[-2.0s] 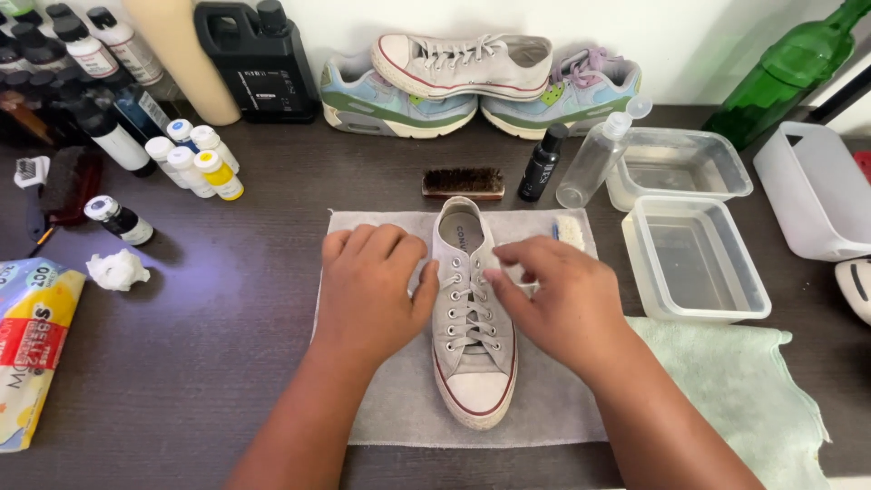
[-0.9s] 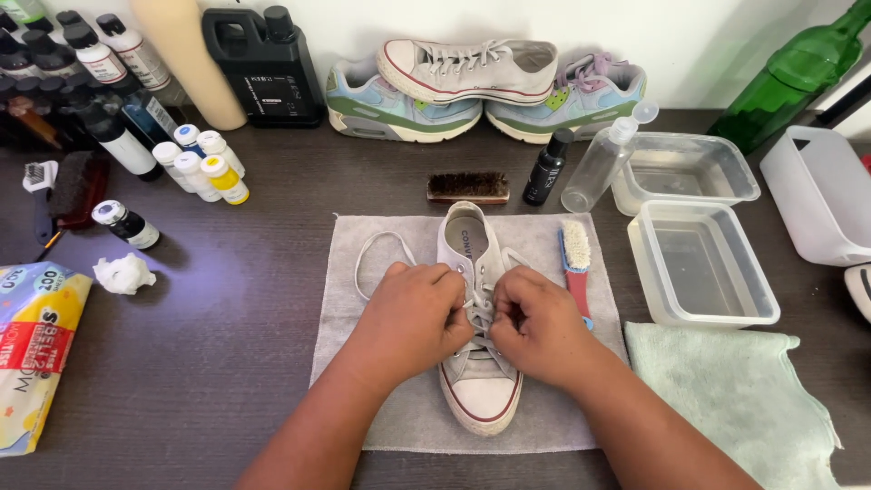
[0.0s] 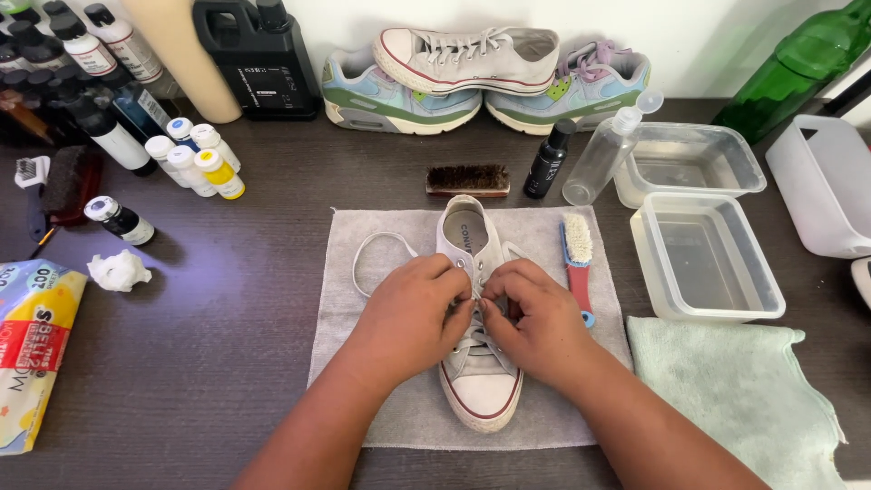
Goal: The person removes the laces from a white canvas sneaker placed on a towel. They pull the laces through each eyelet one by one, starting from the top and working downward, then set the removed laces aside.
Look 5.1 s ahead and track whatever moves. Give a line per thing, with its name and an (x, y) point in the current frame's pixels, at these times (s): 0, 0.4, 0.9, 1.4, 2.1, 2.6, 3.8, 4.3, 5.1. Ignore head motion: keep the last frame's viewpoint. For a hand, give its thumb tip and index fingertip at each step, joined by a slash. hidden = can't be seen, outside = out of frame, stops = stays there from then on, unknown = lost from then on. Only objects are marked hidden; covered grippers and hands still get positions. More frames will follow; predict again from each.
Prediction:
left hand: (465, 305)/(460, 303) (469, 318)/(460, 302) (470, 316)/(459, 307) (459, 324)/(448, 324) (457, 337)/(438, 341) (480, 337)/(458, 316) (467, 328)/(455, 327) (468, 324)/(452, 318) (467, 321)/(452, 320)
right hand: (485, 301)/(491, 301) (485, 306)/(495, 303) (489, 307)/(496, 305) (504, 316)/(512, 327) (504, 317)/(513, 330) (485, 298)/(491, 306) (495, 311)/(507, 321) (483, 299)/(490, 302) (481, 300)/(486, 298)

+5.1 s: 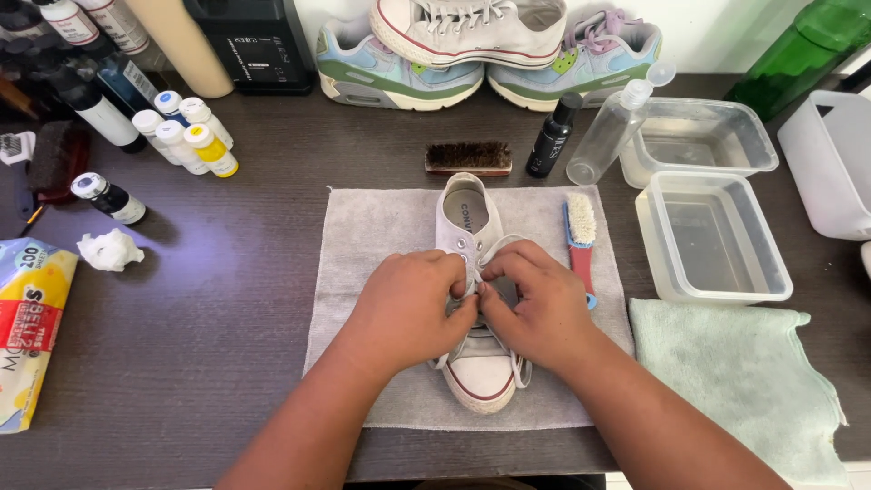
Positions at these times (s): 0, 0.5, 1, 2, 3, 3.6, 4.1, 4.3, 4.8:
white shoelace: (474, 286) (481, 302) (473, 294) (472, 291) (470, 296) (472, 297) (476, 302) stops
left hand: (467, 303)/(452, 302) (462, 333)/(439, 335) (470, 310)/(454, 299) (471, 308)/(453, 302) (467, 317)/(451, 309) (460, 313)/(445, 318) (461, 303)/(448, 313) (459, 312)/(448, 320) (454, 324)/(444, 333)
right hand: (482, 282)/(487, 280) (501, 309)/(510, 319) (484, 284)/(490, 289) (482, 283)/(492, 286) (483, 284)/(493, 291) (486, 291)/(493, 291) (491, 295)/(502, 303) (492, 300)/(505, 306) (497, 316)/(509, 319)

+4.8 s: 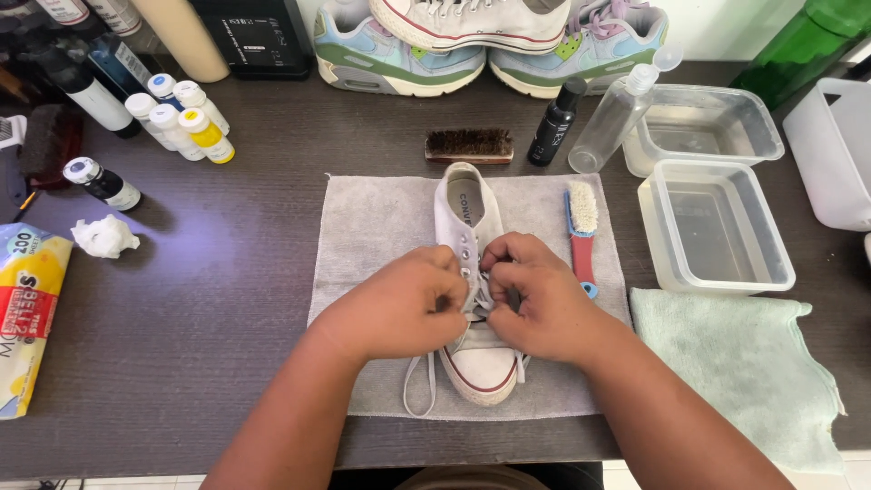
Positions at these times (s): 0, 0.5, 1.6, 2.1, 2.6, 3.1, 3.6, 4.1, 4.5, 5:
left hand: (456, 314)/(445, 322) (389, 283)/(372, 293) (456, 296)/(446, 301) (462, 306)/(448, 304) (463, 297)/(453, 297) (462, 299)/(453, 301) (454, 303)/(440, 304) (469, 314)/(452, 298) (462, 309)/(452, 302) (456, 307)/(444, 308)
right hand: (498, 306)/(510, 309) (539, 271)/(551, 281) (506, 298)/(513, 299) (509, 296)/(510, 299) (500, 294)/(504, 297) (486, 296)/(491, 291) (490, 299)/(500, 300) (486, 296)/(492, 288) (495, 297)/(505, 300) (499, 298)/(507, 302)

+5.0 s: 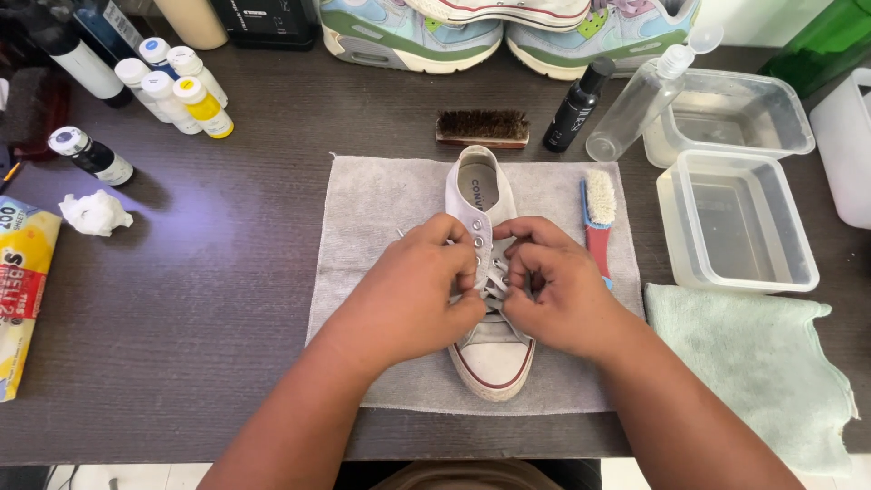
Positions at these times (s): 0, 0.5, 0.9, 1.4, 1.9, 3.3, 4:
left hand: (469, 299)/(456, 300) (481, 301)/(462, 286) (438, 250)/(424, 259) (472, 275)/(471, 275) (460, 255)/(460, 226) (459, 254)/(455, 261) (464, 264)/(467, 253)
right hand: (512, 290)/(521, 295) (501, 276)/(512, 278) (573, 247)/(579, 259) (501, 259)/(503, 257) (548, 232)/(545, 207) (520, 244)/(519, 242) (506, 253)/(504, 246)

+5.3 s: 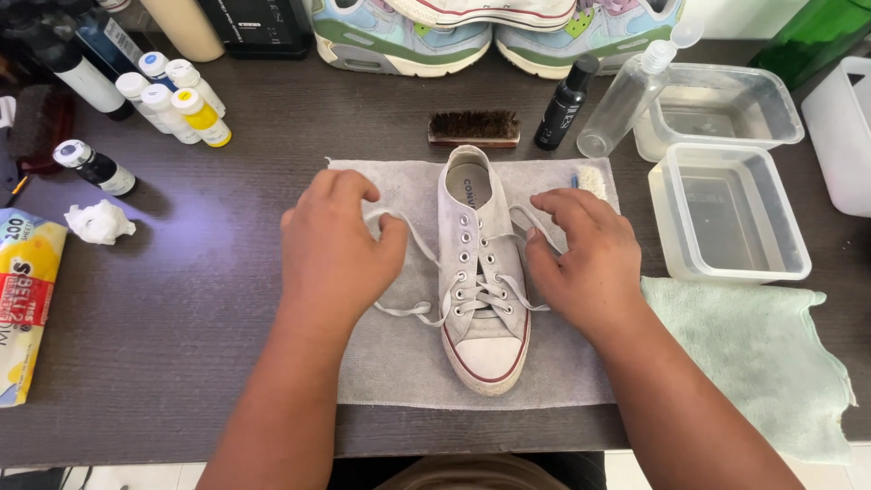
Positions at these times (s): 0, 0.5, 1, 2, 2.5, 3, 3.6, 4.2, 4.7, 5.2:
left hand: (382, 223)/(374, 204) (472, 294)/(468, 291) (462, 295)/(457, 275) (470, 274)/(474, 279) (483, 294)/(469, 271) (453, 300)/(456, 285) (446, 282)/(459, 272) (407, 244)/(396, 250) (453, 269)/(452, 270) (467, 272)/(464, 272)
right hand: (540, 229)/(538, 205) (496, 297)/(509, 291) (508, 296)/(515, 284) (507, 265)/(505, 262) (495, 269)/(495, 243) (499, 259)/(502, 246) (517, 254)/(520, 242) (548, 245)/(553, 252) (496, 268)/(500, 265) (495, 268)/(497, 261)

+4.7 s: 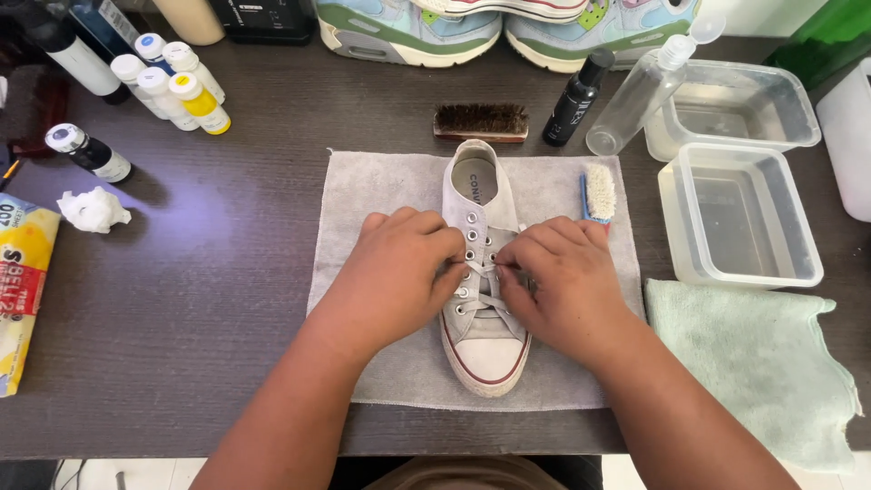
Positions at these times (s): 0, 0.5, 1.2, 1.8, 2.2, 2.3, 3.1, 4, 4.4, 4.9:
white shoelace: (483, 283) (485, 286) (489, 280) (487, 276) (483, 283) (482, 283) (475, 283) (469, 298) (485, 300) (478, 310)
left hand: (457, 268)/(456, 269) (472, 271)/(468, 272) (425, 238)/(418, 216) (394, 227)/(388, 231) (446, 262)/(450, 237) (453, 269)/(456, 263) (341, 220)/(330, 221) (392, 246)/(388, 251) (465, 292)/(471, 274) (473, 326)/(466, 308)
right hand: (501, 267)/(506, 265) (500, 268)/(503, 261) (540, 243)/(541, 213) (579, 225)/(583, 230) (503, 264)/(500, 244) (499, 266)/(500, 262) (606, 219)/(605, 220) (511, 268)/(506, 243) (508, 299)/(518, 287) (488, 310)/(501, 305)

